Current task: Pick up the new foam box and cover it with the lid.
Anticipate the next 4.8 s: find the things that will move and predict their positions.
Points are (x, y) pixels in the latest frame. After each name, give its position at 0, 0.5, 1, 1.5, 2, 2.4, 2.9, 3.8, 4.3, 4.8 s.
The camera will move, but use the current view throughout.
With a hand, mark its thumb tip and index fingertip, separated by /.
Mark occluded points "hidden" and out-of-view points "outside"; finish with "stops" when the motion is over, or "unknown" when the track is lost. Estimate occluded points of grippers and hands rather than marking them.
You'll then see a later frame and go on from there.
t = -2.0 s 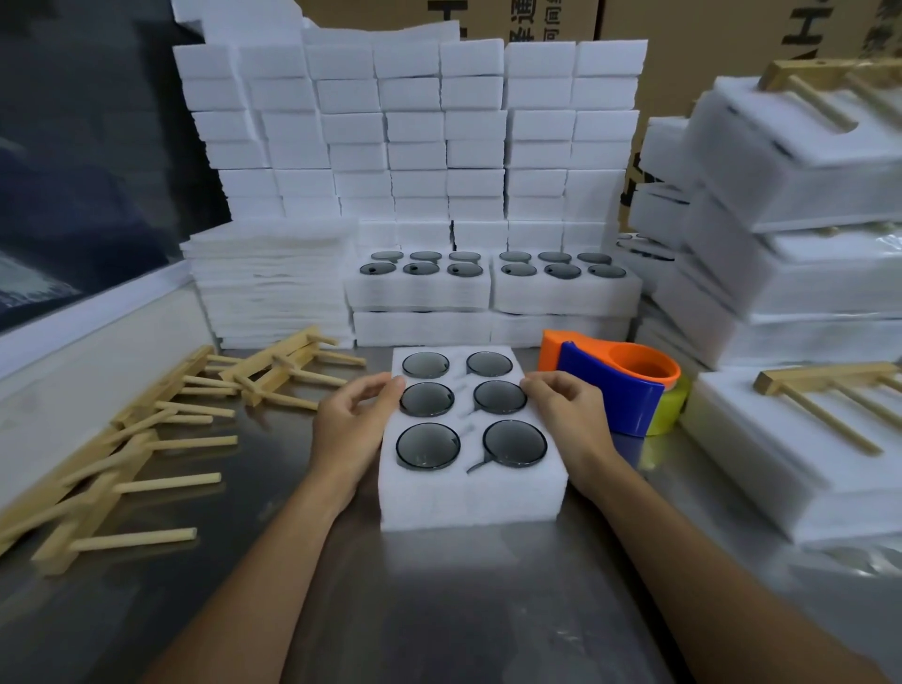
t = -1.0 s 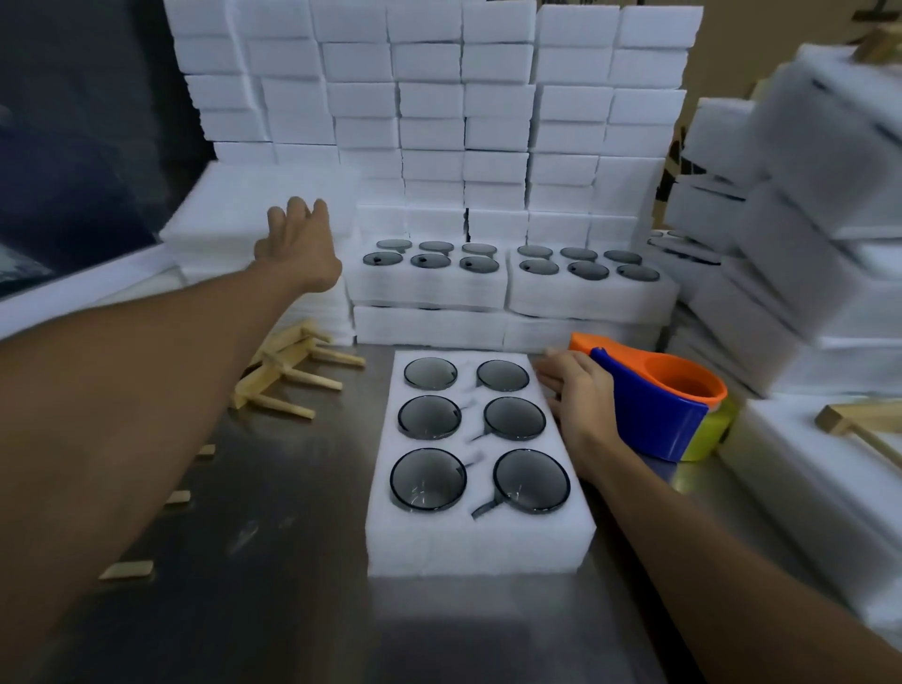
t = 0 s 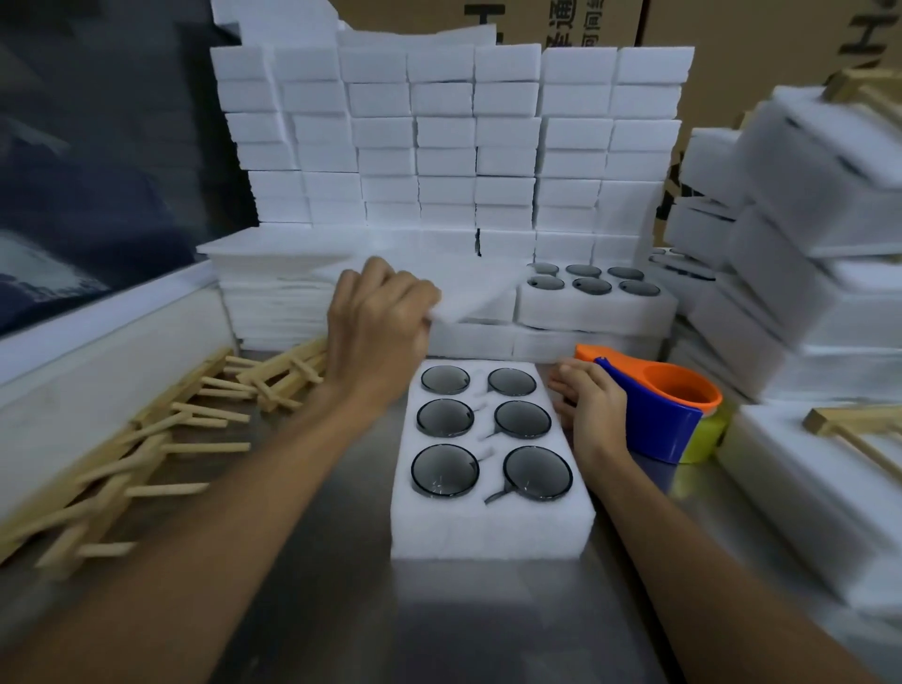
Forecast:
white foam box with six glass cups: (489, 460) (489, 460) (489, 460) (489, 460) (489, 460) (489, 460) (489, 460) (491, 528) (490, 526) (484, 495)
thin white foam lid: (430, 282) (502, 322) (494, 269) (489, 292) (483, 417) (486, 423) (491, 426) (485, 428) (483, 426) (478, 407)
left hand: (401, 316)/(423, 304) (442, 341)/(441, 324) (420, 284)/(414, 274) (420, 267)/(415, 266) (437, 390)/(403, 339) (443, 402)/(413, 372) (446, 401)/(422, 352) (482, 404)/(431, 360) (445, 423)/(419, 374) (446, 402)/(417, 364)
right hand: (557, 372)/(552, 367) (532, 335)/(533, 299) (543, 272)/(544, 263) (561, 266)/(582, 240) (520, 381)/(528, 357) (522, 386)/(533, 364) (525, 392)/(525, 368) (490, 391)/(500, 366) (498, 420)/(516, 372) (498, 403)/(513, 361)

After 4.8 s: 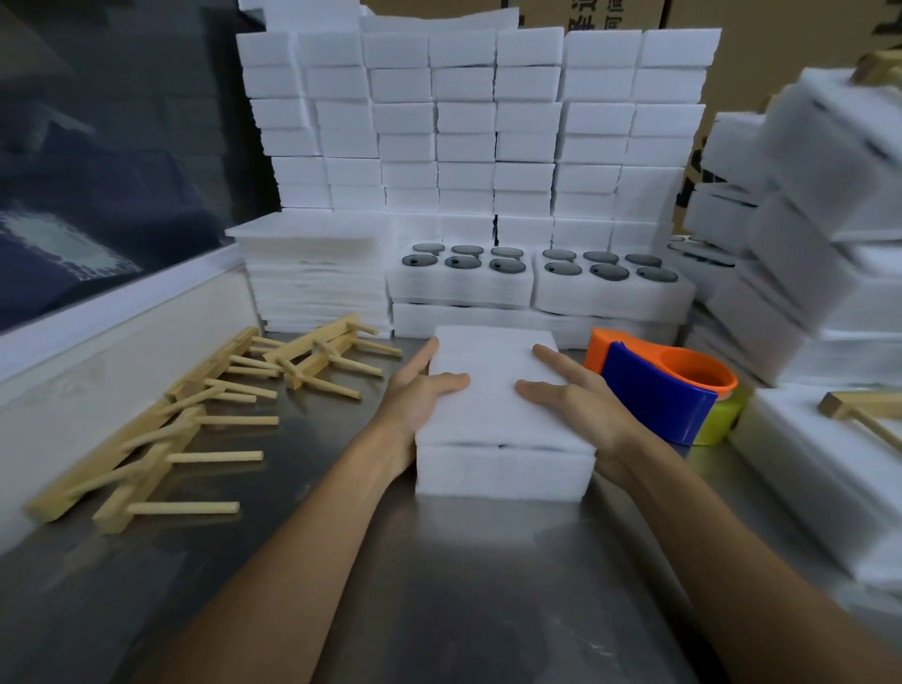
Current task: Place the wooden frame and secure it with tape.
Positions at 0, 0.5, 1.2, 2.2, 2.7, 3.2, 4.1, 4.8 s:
wooden frame with three pegs: (316, 343) (317, 344) (326, 343) (506, 280) (515, 294) (498, 303) (492, 361) (492, 361)
left hand: (465, 381)/(437, 345) (323, 377)/(310, 368) (305, 365)/(310, 354) (449, 326)/(463, 312) (459, 306)/(469, 310) (449, 319)/(449, 327) (444, 386)/(462, 352) (451, 367)/(454, 350)
right hand: (516, 382)/(531, 343) (520, 382)/(526, 350) (518, 381)/(525, 347) (513, 375)/(542, 313) (598, 311)/(590, 301) (588, 288)/(594, 264) (536, 357)/(530, 349) (529, 362)/(524, 357)

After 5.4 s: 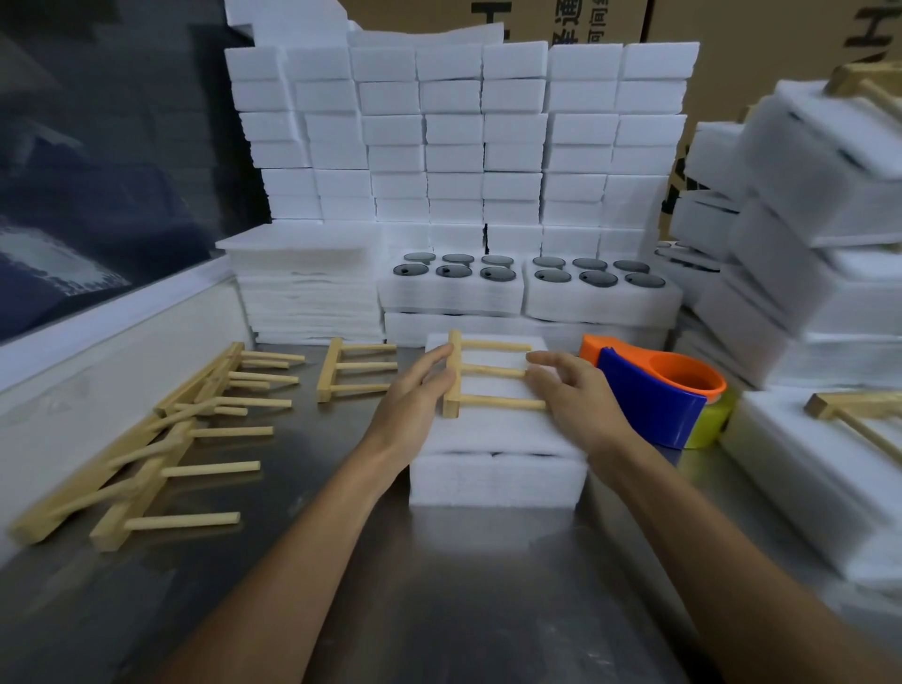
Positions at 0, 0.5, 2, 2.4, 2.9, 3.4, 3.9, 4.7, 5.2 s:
blue and orange tape dispenser: (658, 391) (658, 391) (620, 309) (620, 284) (598, 279) (585, 277) (616, 284) (535, 322) (534, 327)
left hand: (450, 367)/(458, 343) (452, 366)/(458, 340) (453, 346)/(450, 318) (499, 262)/(511, 274) (484, 326)/(503, 324) (462, 310)/(489, 304) (398, 286)/(402, 284) (376, 350)/(386, 349) (401, 404)/(412, 401)
right hand: (531, 364)/(519, 358) (504, 385)/(514, 353) (597, 301)/(639, 315) (587, 269)/(588, 302) (574, 265)/(573, 297) (544, 280)/(565, 295) (576, 263)/(601, 274) (501, 324)/(534, 314) (485, 322)/(531, 314)

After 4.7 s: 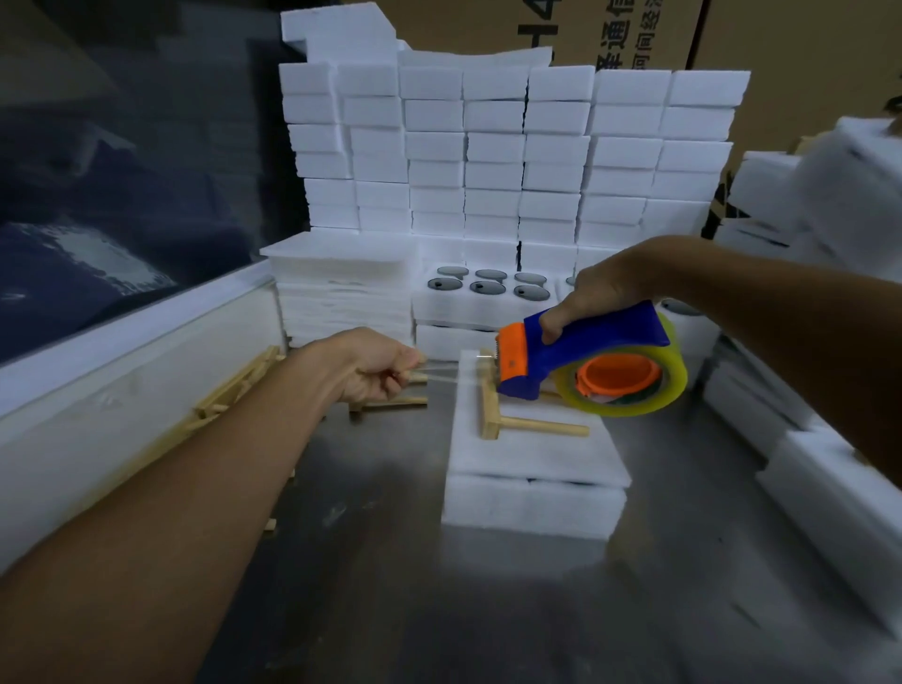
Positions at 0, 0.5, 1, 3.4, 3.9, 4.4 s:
wooden frame with three pegs: (502, 405) (502, 405) (502, 405) (528, 393) stops
blue and orange tape dispenser: (592, 357) (591, 360) (590, 363) (731, 378) (710, 393) (691, 406)
left hand: (411, 364)/(422, 364) (431, 419)/(444, 417) (448, 417)/(447, 423) (531, 408)/(494, 339) stops
right hand: (541, 348)/(571, 337) (523, 344)/(567, 337) (519, 348)/(564, 338) (662, 372)/(676, 359) unknown

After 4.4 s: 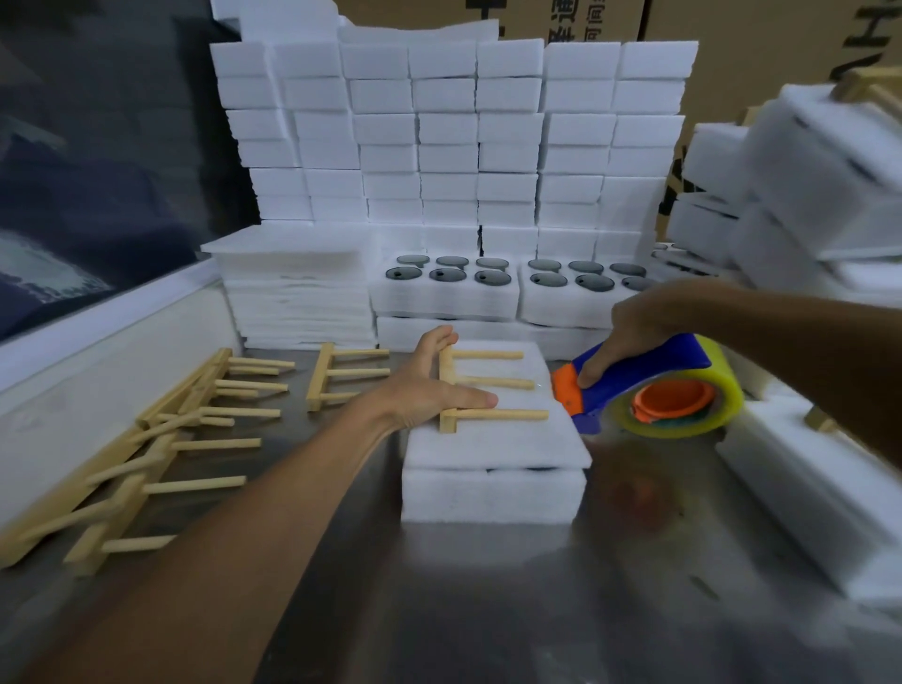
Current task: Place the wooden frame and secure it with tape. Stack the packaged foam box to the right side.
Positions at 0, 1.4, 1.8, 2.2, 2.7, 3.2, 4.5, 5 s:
white foam box with six glass cups: (492, 492) (493, 491) (492, 490) (492, 490) (493, 490) (492, 489) (497, 504) (524, 590)
thin white foam lid: (492, 402) (493, 401) (492, 401) (493, 402) (493, 418) (492, 402) (494, 413) (515, 464)
wooden frame with three pegs: (478, 382) (477, 382) (477, 381) (477, 380) (468, 381) (476, 381) (479, 392) (495, 432)
blue and orange tape dispenser: (648, 384) hidden (654, 373) (606, 378) (635, 389) stops
left hand: (494, 399)/(456, 327) (494, 396)/(457, 324) (494, 396)/(457, 325) (495, 396)/(455, 324) (495, 389)/(453, 321) (476, 365)/(432, 324) (437, 379)/(456, 387) (473, 406)/(416, 394)

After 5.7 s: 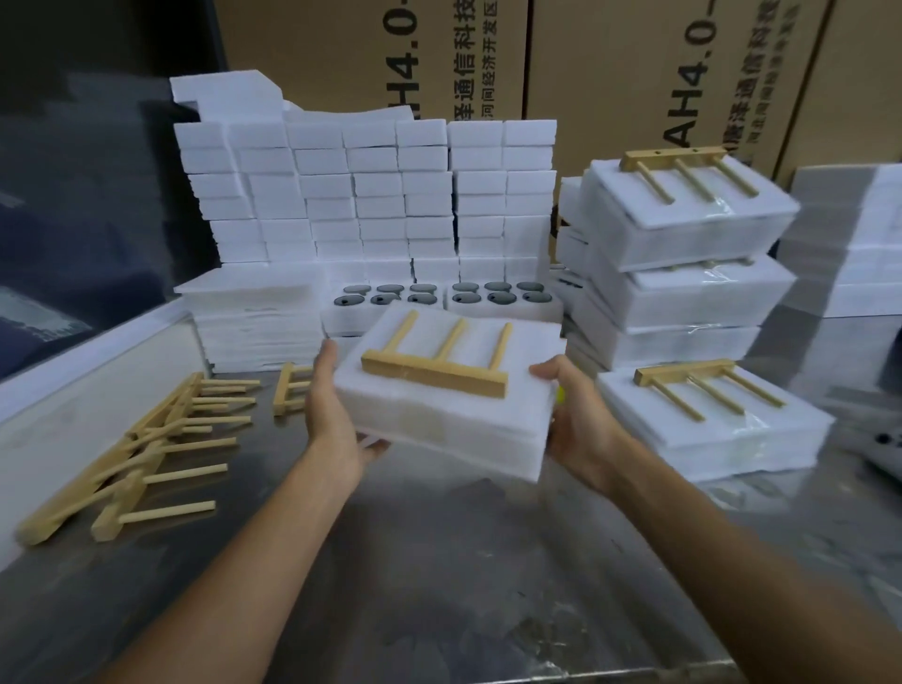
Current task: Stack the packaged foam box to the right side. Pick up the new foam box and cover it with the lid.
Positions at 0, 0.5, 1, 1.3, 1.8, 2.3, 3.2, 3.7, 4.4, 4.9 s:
white foam box with six glass cups: (445, 420) (615, 390) (686, 404) (706, 392) (698, 398) (704, 397) (731, 418) stops
thin white foam lid: (454, 364) (605, 336) (684, 349) (704, 340) (699, 349) (708, 351) (737, 359) stops
wooden frame with three pegs: (441, 358) (601, 336) (700, 349) (724, 338) (723, 350) (723, 349) (748, 346) stops
left hand: (344, 339)/(364, 370) (543, 365)/(545, 396) (677, 359)/(638, 397) (676, 336)/(668, 377) (670, 366)/(654, 397) (647, 364)/(639, 396) (440, 428)/(424, 427) (406, 380)/(395, 360) (375, 331)/(375, 300) (369, 313)/(369, 295)
right hand: (531, 375)/(512, 371) (693, 310)/(680, 332) (860, 342)/(842, 363) (862, 342)/(830, 362) (851, 354)/(826, 366) (857, 371)/(868, 392) (474, 422)/(474, 417) (443, 390)/(447, 394) (458, 355)/(477, 351) (455, 354)/(467, 354)

